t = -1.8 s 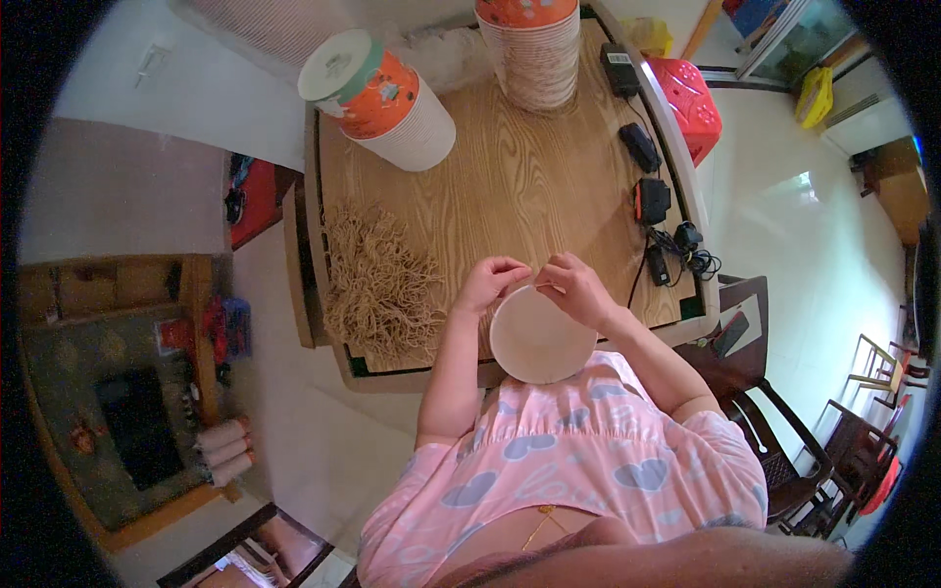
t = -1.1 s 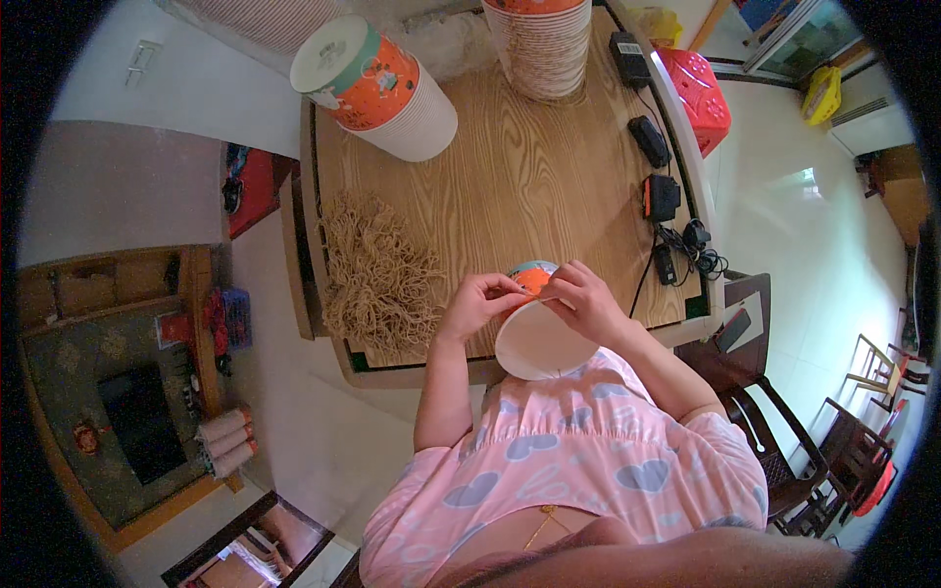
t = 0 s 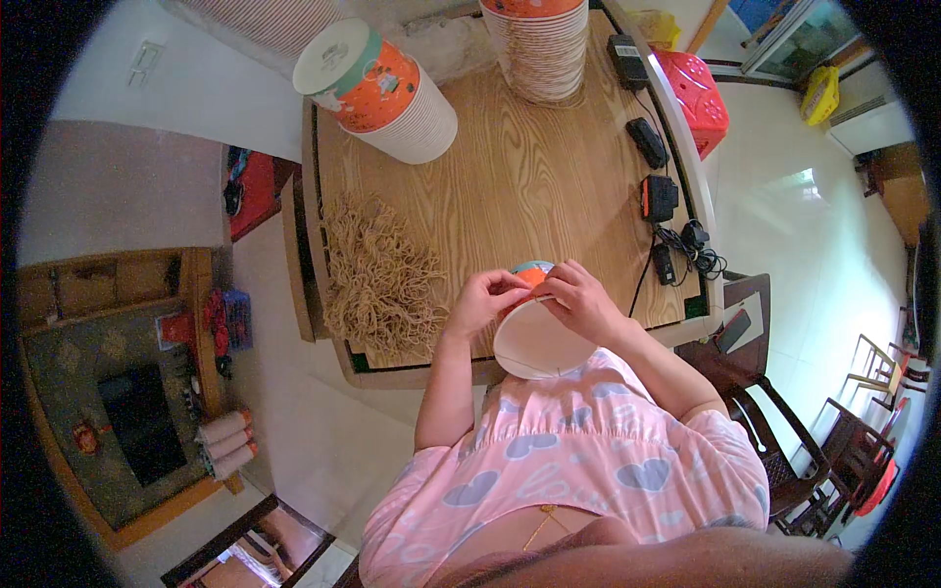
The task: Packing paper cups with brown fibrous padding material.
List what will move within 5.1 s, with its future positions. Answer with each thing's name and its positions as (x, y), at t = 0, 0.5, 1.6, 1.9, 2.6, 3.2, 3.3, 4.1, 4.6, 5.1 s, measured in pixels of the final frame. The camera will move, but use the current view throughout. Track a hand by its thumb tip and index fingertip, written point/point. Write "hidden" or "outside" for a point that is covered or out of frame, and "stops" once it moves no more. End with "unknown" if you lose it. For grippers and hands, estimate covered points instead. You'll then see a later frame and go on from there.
orange and green paper cup: (543, 325) (542, 325) (543, 324) (543, 309) (518, 284) (521, 266) (532, 252) (574, 56) outside outside
piece of brown twine: (532, 297) (533, 294) (535, 296) (542, 262) (500, 258) hidden hidden hidden hidden hidden
left hand: (525, 292)/(526, 287) (525, 284)/(522, 282) (526, 282)/(524, 281) (516, 274)/(514, 263) (492, 274)/(465, 257) (492, 276)/(488, 267) (490, 274)/(485, 261) (490, 232)/(468, 220) (502, 242)/(480, 229) (500, 245)/(478, 230)
right hand: (548, 303)/(542, 293) (549, 301)/(546, 291) (552, 304)/(547, 294) (571, 275)/(573, 259) (528, 261)/(525, 268) (551, 245)/(547, 255) (575, 207)/(568, 218) (676, 51)/(666, 13) outside outside

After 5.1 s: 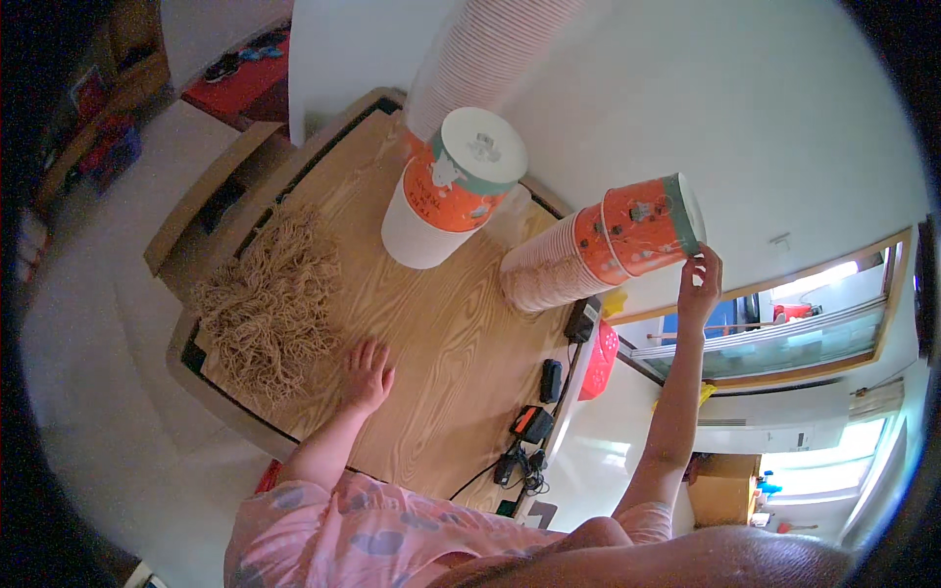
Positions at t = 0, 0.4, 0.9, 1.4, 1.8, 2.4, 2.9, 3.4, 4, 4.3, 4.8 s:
orange and green paper cup: (651, 223) (637, 229) (630, 232) (628, 234) (619, 245) stops
orange and green paper cup: (463, 171) (463, 171) (463, 171) (463, 171) (463, 171) (474, 178) (468, 174) (474, 159) (450, 271) (428, 363) (423, 403)
left hand: (390, 372)/(385, 347) (392, 371)/(385, 347) (391, 372)/(385, 348) (390, 369)/(383, 346) (390, 322)/(383, 302) (410, 190)/(407, 194) (406, 182)/(403, 184) (411, 166)/(409, 171) (363, 216)/(362, 208) (274, 306)/(272, 304) (284, 286)/(279, 287)
right hand: (692, 262)/(700, 246) (677, 262)/(681, 247) (653, 277)/(673, 247) (651, 283)/(671, 249) (611, 266)/(627, 246) (504, 226)/(498, 228) (497, 222)/(490, 225) (506, 209)/(501, 215) (560, 298)/(540, 289) (465, 400)/(454, 409) (447, 430)/(448, 437)

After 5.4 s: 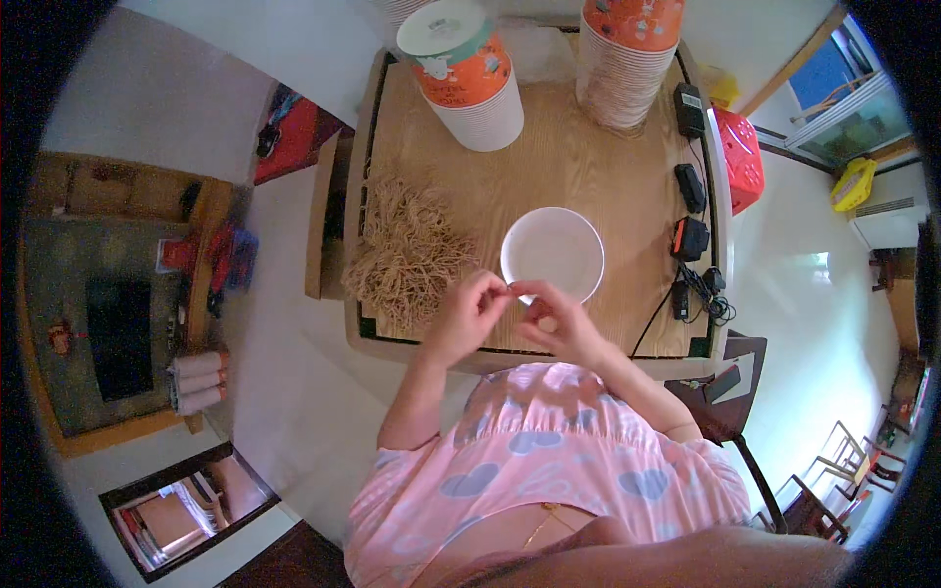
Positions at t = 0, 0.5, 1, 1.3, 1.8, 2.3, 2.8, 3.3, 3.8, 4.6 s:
piece of brown twine: (510, 294) (511, 320) (540, 332) (536, 325) (547, 306) (542, 310) (530, 324) (524, 325) (546, 332) (538, 326)
left hand: (505, 295)/(500, 291) (481, 303)/(473, 302) (534, 306)/(545, 312) (527, 282)/(539, 283) (547, 307)/(540, 303) (536, 311)/(528, 300) (516, 325)/(516, 300) (509, 331)/(506, 324) (518, 343)/(516, 307) (543, 319)/(544, 316)
right hand: (520, 328)/(517, 293) (548, 342)/(548, 339) (532, 361)/(530, 352) (533, 360)/(534, 353) (553, 312)/(542, 301) (555, 305)/(555, 304) (545, 332)/(542, 321) (548, 329)/(543, 326) (552, 332)/(553, 326) (565, 322)/(568, 307)

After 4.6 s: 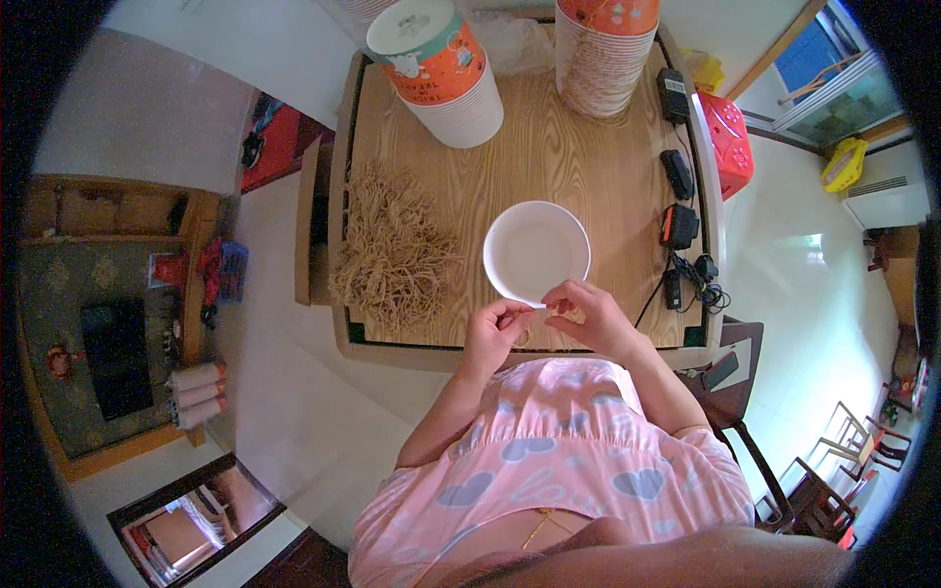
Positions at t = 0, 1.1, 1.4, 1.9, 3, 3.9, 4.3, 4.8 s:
orange and green paper cup: (537, 253) (529, 264) (535, 280) (533, 296) stops
piece of brown twine: (525, 323) (483, 290) (531, 268) (546, 262) (546, 276) (551, 258) (549, 252) (549, 250)
left hand: (530, 316)/(531, 312) (483, 291)/(483, 291) (532, 270)/(529, 273) (543, 260)/(543, 262) (537, 276)/(539, 280) (540, 262)/(540, 262) (543, 259)/(542, 261) (543, 257)/(544, 255)
right hand: (552, 319)/(554, 303) (571, 243)/(558, 216) (584, 287)/(585, 248) (577, 273)/(579, 258) (555, 282)/(556, 277) (572, 250)/(570, 248) (563, 246)/(558, 248) (557, 247)/(551, 249)

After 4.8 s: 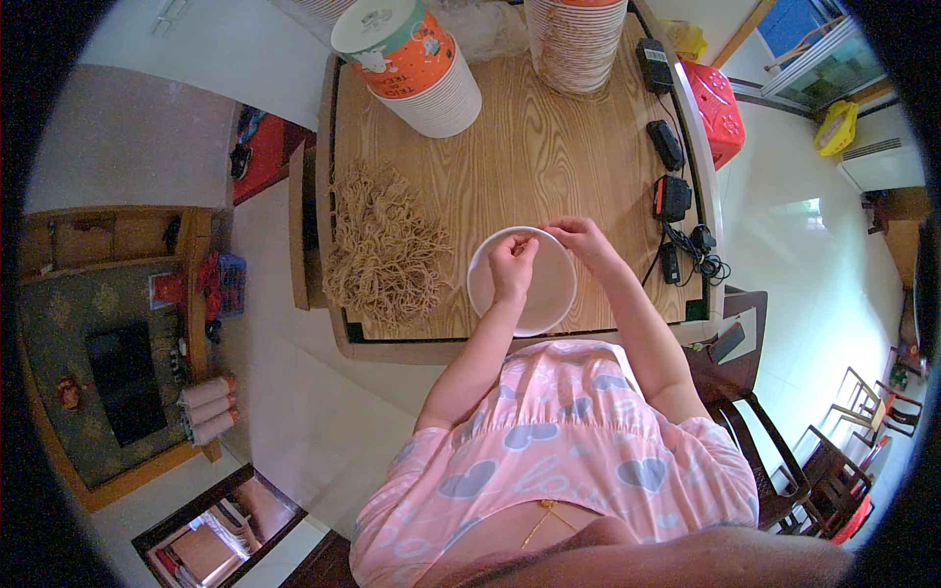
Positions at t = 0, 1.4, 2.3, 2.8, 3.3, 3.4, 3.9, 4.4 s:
orange and green paper cup: (522, 281) (555, 308) (566, 304) stops
right hand: (548, 229)/(541, 231) (547, 265)/(552, 248) (559, 245)/(559, 241) (557, 247)/(558, 243) (556, 245)/(558, 240) (556, 245)/(557, 240) stops

